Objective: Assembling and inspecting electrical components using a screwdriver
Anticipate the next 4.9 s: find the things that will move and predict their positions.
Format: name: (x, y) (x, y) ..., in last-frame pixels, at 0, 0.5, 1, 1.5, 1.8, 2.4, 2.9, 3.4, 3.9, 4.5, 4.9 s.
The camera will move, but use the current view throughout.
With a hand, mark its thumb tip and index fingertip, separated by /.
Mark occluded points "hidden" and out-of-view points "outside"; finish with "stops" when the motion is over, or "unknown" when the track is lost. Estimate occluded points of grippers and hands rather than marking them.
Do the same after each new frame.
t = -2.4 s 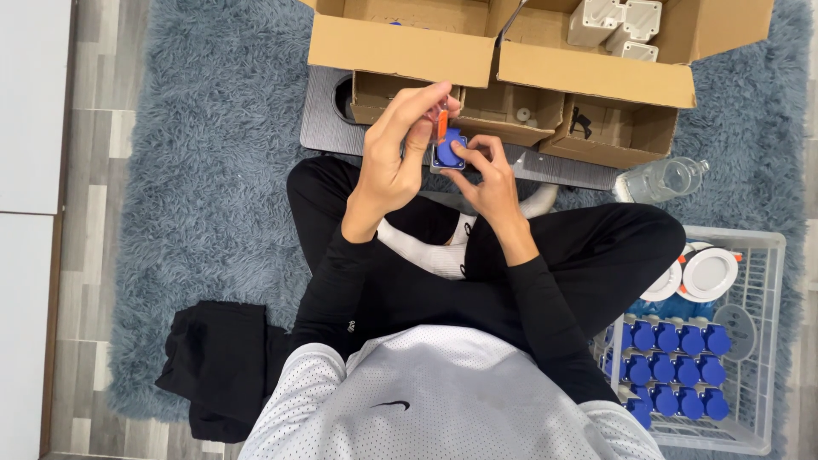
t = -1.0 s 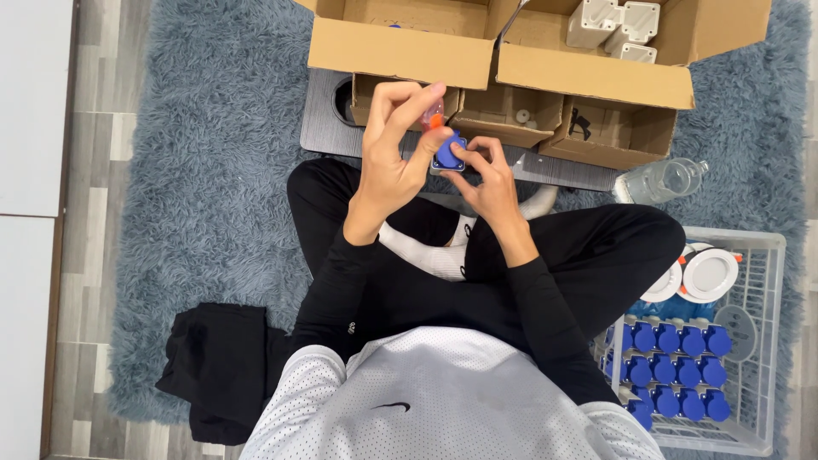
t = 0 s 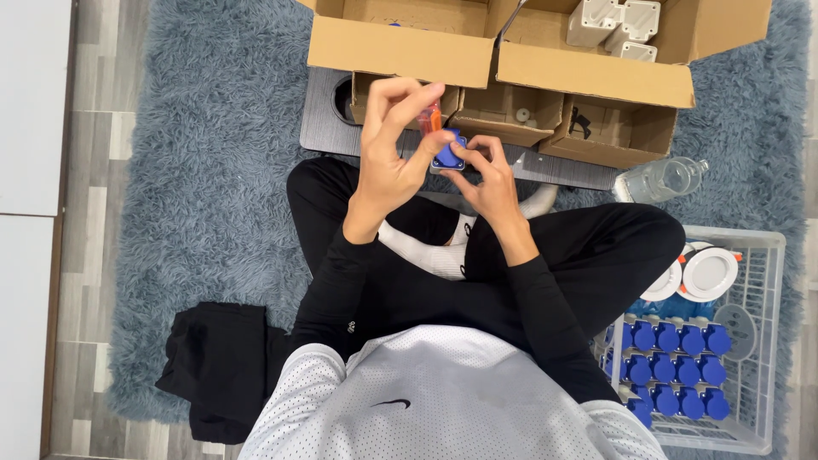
orange-handled screwdriver: (433, 120) (432, 117) (441, 118) (424, 152) (450, 214) (436, 256) (388, 246) stops
white socket box with blue cap: (449, 151) (449, 149) (450, 149) (452, 148) (449, 148) (451, 150) (478, 174) (448, 234) (457, 233) (460, 242) (463, 242)
left hand: (445, 128)/(438, 88) (437, 127)/(434, 85) (439, 128)/(441, 85) (441, 167)/(422, 117) (456, 228)/(458, 195) (447, 266)/(447, 258) (415, 216)/(417, 207) (419, 211)/(445, 206) (454, 258)/(453, 212) (446, 237)/(458, 220) (460, 263)/(462, 227)
right hand: (444, 172)/(453, 147) (444, 172)/(453, 146) (444, 171)/(453, 147) (448, 168)/(452, 145) (443, 169)/(453, 143) (432, 169)/(458, 127) (466, 196)/(496, 145) (445, 258)/(451, 214) (467, 245)/(465, 207) (458, 263)/(467, 219) (478, 239)/(474, 211)

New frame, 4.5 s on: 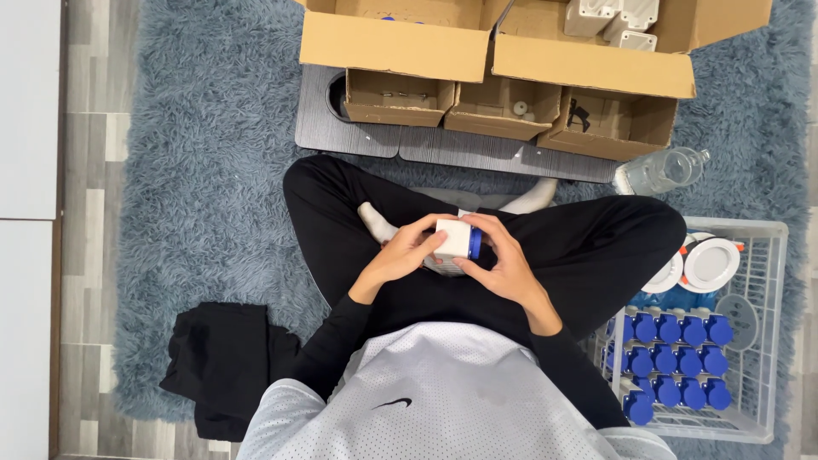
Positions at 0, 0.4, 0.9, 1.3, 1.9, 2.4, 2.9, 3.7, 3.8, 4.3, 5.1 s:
white socket box with blue cap: (458, 239) (460, 239) (462, 244) (462, 240) (463, 243) (465, 239) (465, 240) (568, 263) (708, 297) (705, 398) (663, 408)
left hand: (444, 234)/(455, 216) (458, 261)/(460, 224) (446, 230)/(461, 221) (455, 256)/(459, 221) (447, 232)/(458, 217) (457, 254)/(457, 221) (456, 252)/(452, 209) (472, 259)/(474, 234) (468, 256)/(469, 236) (463, 243)/(461, 229) (464, 245)/(462, 231)
right hand: (456, 261)/(465, 216) (476, 236)/(472, 207) (462, 259)/(471, 221) (466, 251)/(472, 213) (459, 260)/(465, 227) (475, 243)/(477, 209) (464, 259)/(474, 217) (572, 272)/(584, 245) (704, 308)/(734, 283) (693, 396)/(706, 382) (624, 382)/(645, 383)

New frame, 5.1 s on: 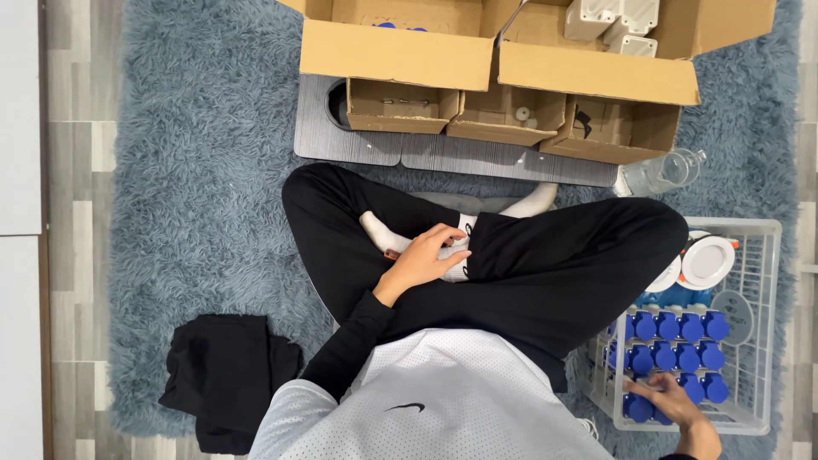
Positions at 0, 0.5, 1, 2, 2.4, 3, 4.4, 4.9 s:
blue socket with black terminal block: hidden hidden hidden (430, 15) (422, 13) (426, 173) (464, 167) (471, 157)
black rubber gasket: (583, 123) (583, 123) (583, 123) (583, 123) (583, 123) (583, 123) (606, 122) (519, 176)
left hand: (467, 255)/(465, 240) (446, 214)/(449, 193) (422, 12)/outside (431, 32)/(420, 4) (442, 12)/outside (429, 200)/(429, 149) (467, 185)/(472, 153) (502, 201)/(505, 177)
right hand: (625, 383)/(645, 382) (646, 343)/(666, 351) (622, 203)/(647, 194) (622, 198)/(636, 201) (653, 156)/(660, 154) (603, 134)/(600, 130) (607, 124)/(606, 117) (543, 179)/(536, 172)

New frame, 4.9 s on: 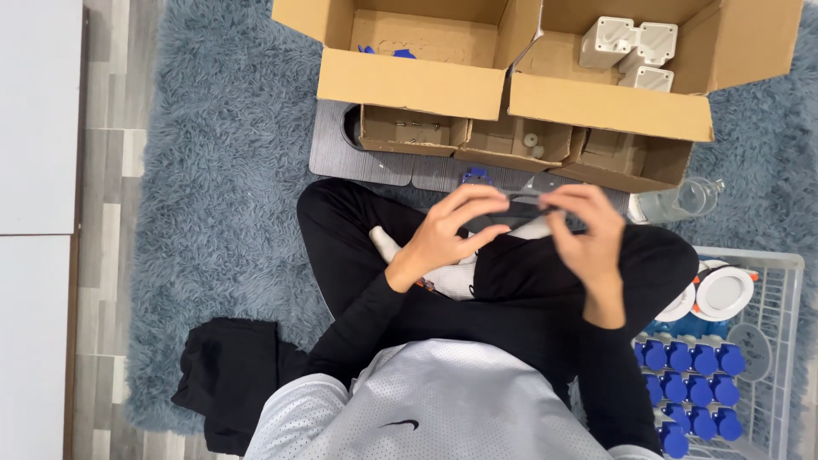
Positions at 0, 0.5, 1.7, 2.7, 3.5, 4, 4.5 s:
black rubber gasket: (525, 204) (495, 211) (486, 216) (482, 187) stops
left hand: (507, 228)/(510, 206) (479, 218)/(481, 220) (471, 213)/(477, 216) (469, 196)/(472, 196) (469, 197)/(472, 198) (467, 199)/(470, 200) (467, 204)/(467, 204)
right hand: (551, 206)/(543, 199) (510, 214)/(509, 202) (496, 219)/(498, 213) (492, 199)/(493, 197) (491, 197)/(489, 196) (492, 199)/(490, 200) (491, 204)/(489, 204)

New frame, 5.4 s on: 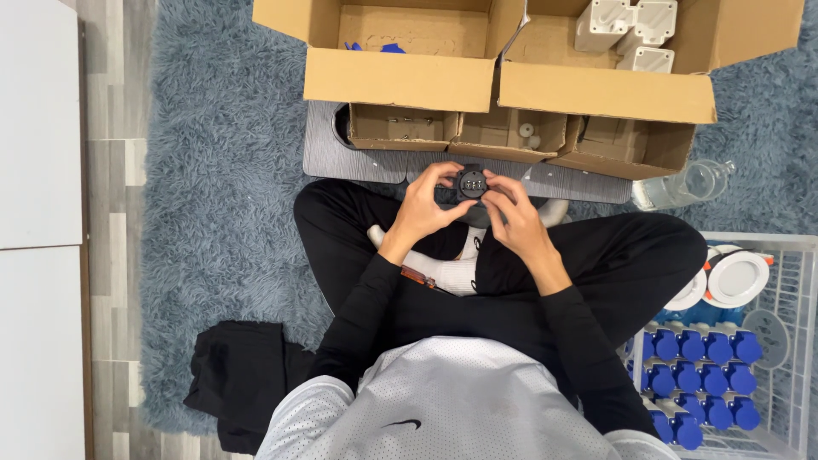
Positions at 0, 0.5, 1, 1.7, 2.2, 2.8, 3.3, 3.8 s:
blue socket with black terminal block: (472, 183) (471, 185) (475, 212) (462, 256) (456, 271) (443, 255) (419, 235) (417, 232)
black rubber gasket: (472, 183) (471, 184) (475, 212) (463, 254) (457, 269) (443, 255) (421, 234) (420, 232)
left hand: (471, 202)/(459, 170) (471, 202)/(459, 171) (473, 230)/(462, 201) (464, 271)/(457, 243) (445, 263)/(447, 259) (431, 256)/(438, 222) (405, 236)/(416, 210) (403, 233)/(417, 208)
right hand: (484, 198)/(482, 196) (484, 200)/(482, 198) (494, 203)/(489, 198) (482, 241)/(481, 236) (472, 258)/(470, 255) (484, 220)/(484, 212) (658, 16)/outside (608, 29)/(613, 16)

